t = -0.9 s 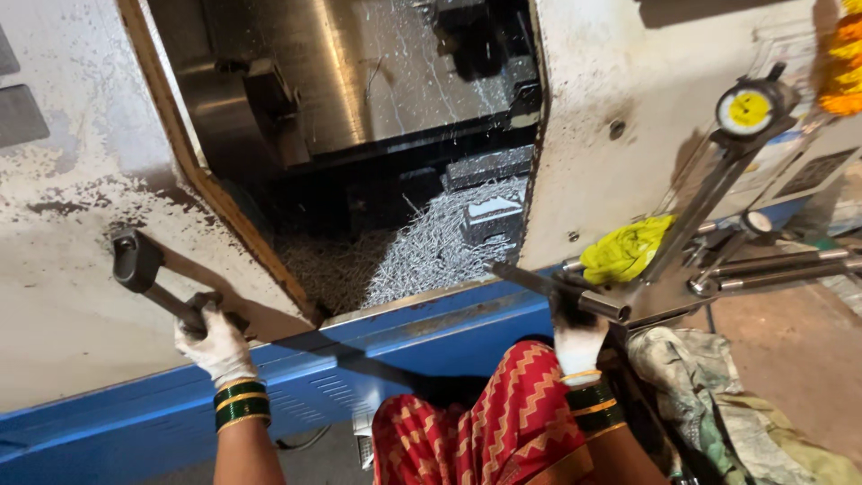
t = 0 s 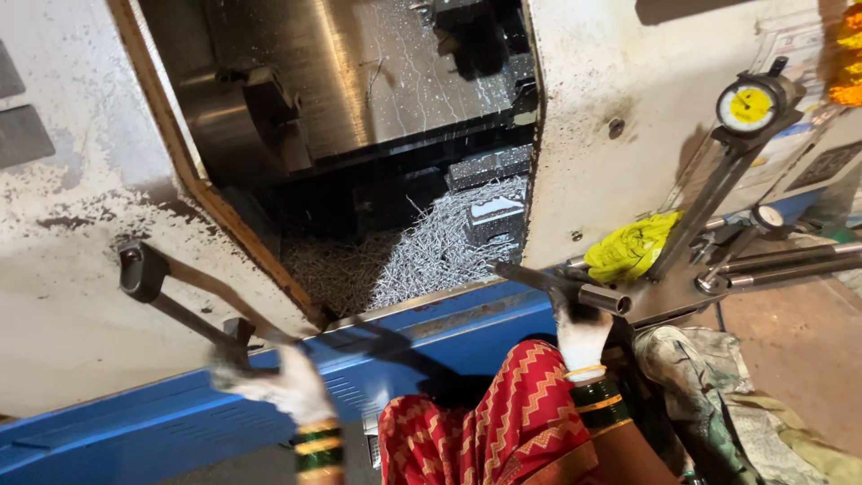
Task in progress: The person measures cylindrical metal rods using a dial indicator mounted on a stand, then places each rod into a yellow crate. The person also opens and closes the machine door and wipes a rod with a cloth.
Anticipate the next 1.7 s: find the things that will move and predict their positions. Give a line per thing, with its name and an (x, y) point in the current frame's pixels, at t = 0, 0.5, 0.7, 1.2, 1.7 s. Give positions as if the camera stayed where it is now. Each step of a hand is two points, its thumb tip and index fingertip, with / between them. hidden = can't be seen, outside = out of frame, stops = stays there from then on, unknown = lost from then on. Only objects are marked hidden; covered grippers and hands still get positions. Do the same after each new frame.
cylindrical metal rod with shiny machined end: (560, 287) (649, 299) (753, 326) (806, 363) (797, 338)
left hand: (273, 316)/(207, 337) (516, 364)/(513, 341) (592, 375)/(594, 354) (707, 444)/(712, 423) (699, 445)/(701, 418)
right hand: (553, 287)/(571, 266) (646, 306)/(654, 281) (736, 331)/(763, 307) (791, 368)/(813, 351) (788, 319)/(797, 311)

